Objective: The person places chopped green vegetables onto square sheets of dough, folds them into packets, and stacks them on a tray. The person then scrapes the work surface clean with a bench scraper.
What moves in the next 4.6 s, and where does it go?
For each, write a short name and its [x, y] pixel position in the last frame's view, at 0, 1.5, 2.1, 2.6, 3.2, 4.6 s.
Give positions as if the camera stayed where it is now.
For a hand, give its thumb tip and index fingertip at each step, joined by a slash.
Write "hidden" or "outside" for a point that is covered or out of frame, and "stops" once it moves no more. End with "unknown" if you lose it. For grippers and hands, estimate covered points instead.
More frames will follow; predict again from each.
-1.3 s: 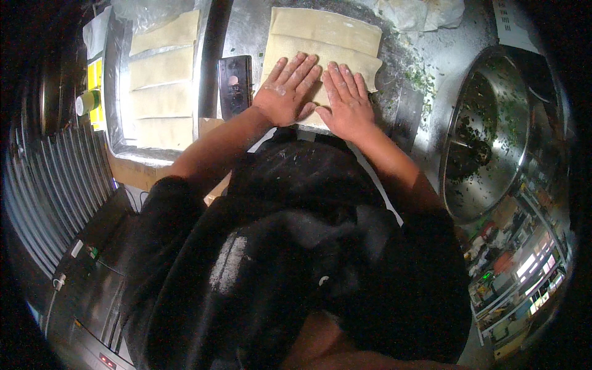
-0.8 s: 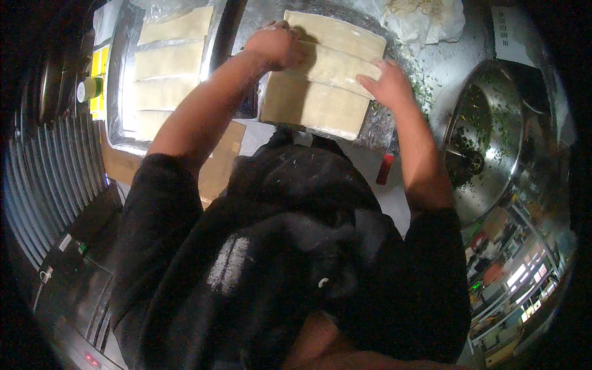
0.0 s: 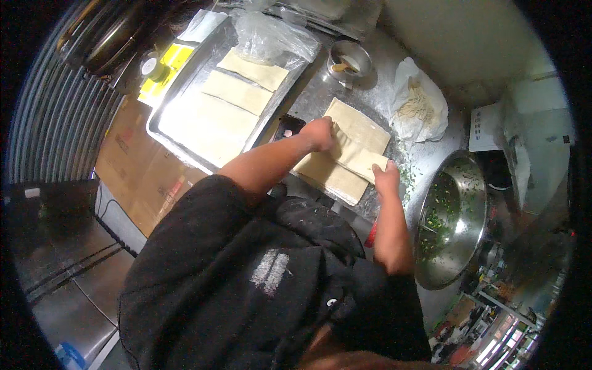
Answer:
folded dough packet: [354, 155] [268, 75] [279, 65] [274, 55] stops
left hand: [334, 140]/[328, 129] [255, 61]/[254, 64] [252, 48]/[252, 43] [265, 118]/[268, 108] [320, 182]/[317, 172] [332, 235]/[325, 228]
right hand: [375, 167]/[381, 162] [290, 75]/[291, 76] [298, 74]/[306, 71] [337, 199]/[342, 194] [352, 294]/[354, 292] [369, 288]/[373, 285]

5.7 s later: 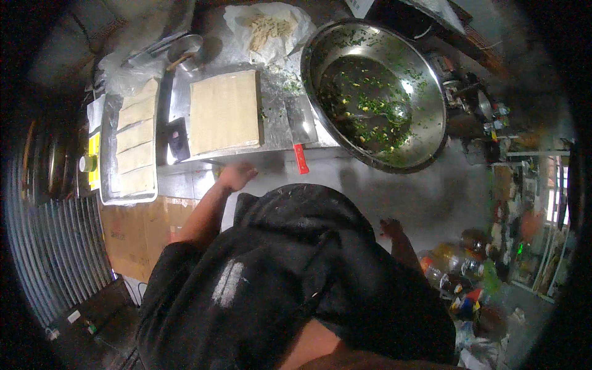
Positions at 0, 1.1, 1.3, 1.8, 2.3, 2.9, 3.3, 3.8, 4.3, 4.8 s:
large steel mixing bowl: [373, 95] [389, 101] [388, 100] [411, 108] [461, 159] [483, 205] [500, 156] [472, 20] outside [456, 9]
left hand: [255, 173]/[251, 172] [297, 96]/[294, 105] [302, 86]/[289, 92] [310, 74]/[302, 85] [423, 101]/[409, 92] [470, 168]/[461, 156] [475, 109]/[464, 102] outside outside outside
right hand: [378, 226]/[383, 223] [436, 135]/[426, 131] [426, 128]/[428, 130] [445, 156]/[445, 158] [468, 237]/[470, 236] [487, 265]/[482, 262] [507, 210]/[502, 205] [509, 76]/[506, 74] [474, 15]/[473, 17] [479, 18]/[473, 21]

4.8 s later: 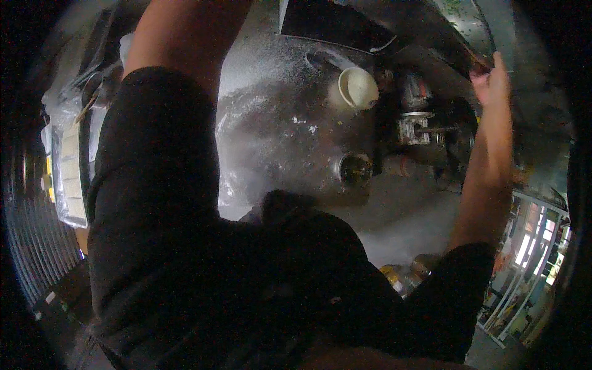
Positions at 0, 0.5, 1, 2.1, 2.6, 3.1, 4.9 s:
large steel mixing bowl: [449, 28] [421, 7] [383, 34] [383, 34] [383, 34] hidden hidden
cleaver with red handle: [174, 187] [174, 187] [174, 187] [172, 196] [228, 167] [299, 78] [275, 53]
right hand: [493, 51]/[482, 53] [504, 74]/[481, 71] [341, 196]/[345, 175] [249, 227]/[249, 218] [248, 186]/[254, 174] [306, 100]/[312, 94] [289, 76]/[297, 64]

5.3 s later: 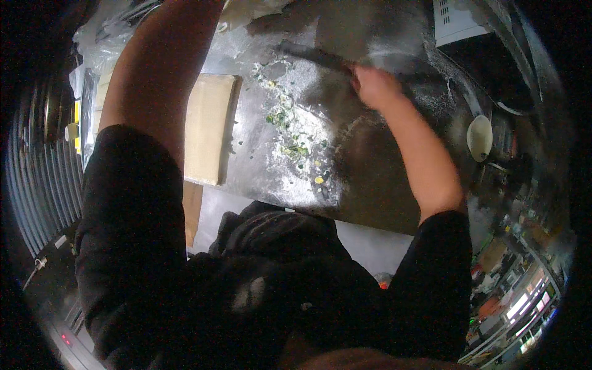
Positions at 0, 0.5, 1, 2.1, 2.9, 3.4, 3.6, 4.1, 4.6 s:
cleaver with red handle: [316, 56] [279, 38] [309, 143] [279, 121] [269, 104] [266, 122] [267, 124] [244, 133] [259, 127]
white plastic bag of dough trimmings: [248, 9] [247, 21] [247, 34] hidden [267, 49] stops
left hand: outside outside outside [220, 173]/[214, 164] [243, 170]/[232, 157] [223, 166]/[216, 158] [226, 168]/[220, 159] [220, 167]/[216, 160] [220, 166]/[217, 159]
right hand: [357, 82]/[348, 67] [326, 52]/[316, 39] [359, 139]/[332, 127] [332, 127]/[307, 110] [308, 85]/[279, 82] [299, 85]/[271, 91] [300, 87]/[271, 95] [262, 101]/[244, 106] [279, 84]/[256, 95]

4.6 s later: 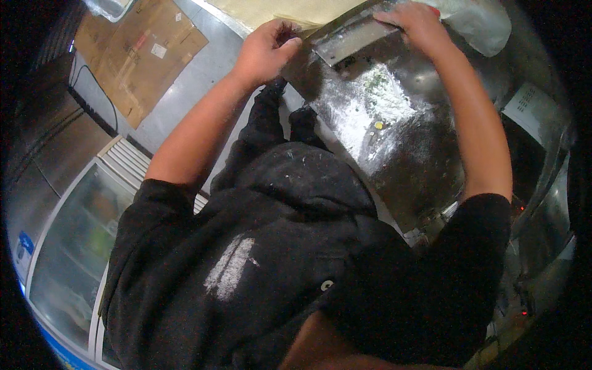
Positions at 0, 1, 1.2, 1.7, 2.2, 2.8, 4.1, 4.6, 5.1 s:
cleaver with red handle: [352, 40] [405, 116] [382, 91] [442, 120] [427, 162] [411, 152] hidden hidden hidden
left hand: [298, 42]/[294, 33] [355, 92]/[359, 76] [351, 91]/[353, 77] [331, 82]/[325, 87] [333, 63]/[322, 70] [334, 67]/[329, 65] [283, 69]/[280, 66] [290, 57]/[289, 55] [302, 53]/[303, 52]
right hand: [407, 29]/[379, 17] [399, 138]/[407, 129] [379, 133]/[387, 121] [429, 140]/[433, 134] [404, 177]/[411, 172] [390, 161]/[393, 159] unknown

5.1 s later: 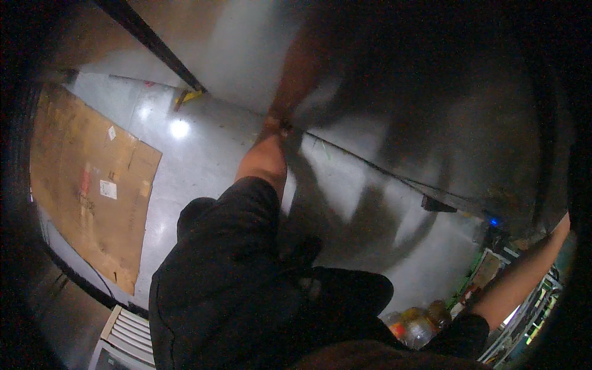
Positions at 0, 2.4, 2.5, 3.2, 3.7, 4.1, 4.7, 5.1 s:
cleaver with red handle: hidden hidden hidden [545, 103] [527, 56] [520, 65] [530, 127] [543, 122]
metal tray of waste flour: hidden [298, 167] [323, 182] stops
left hand: [291, 107]/[290, 106] [269, 185]/[263, 180] [273, 168]/[263, 157] unknown

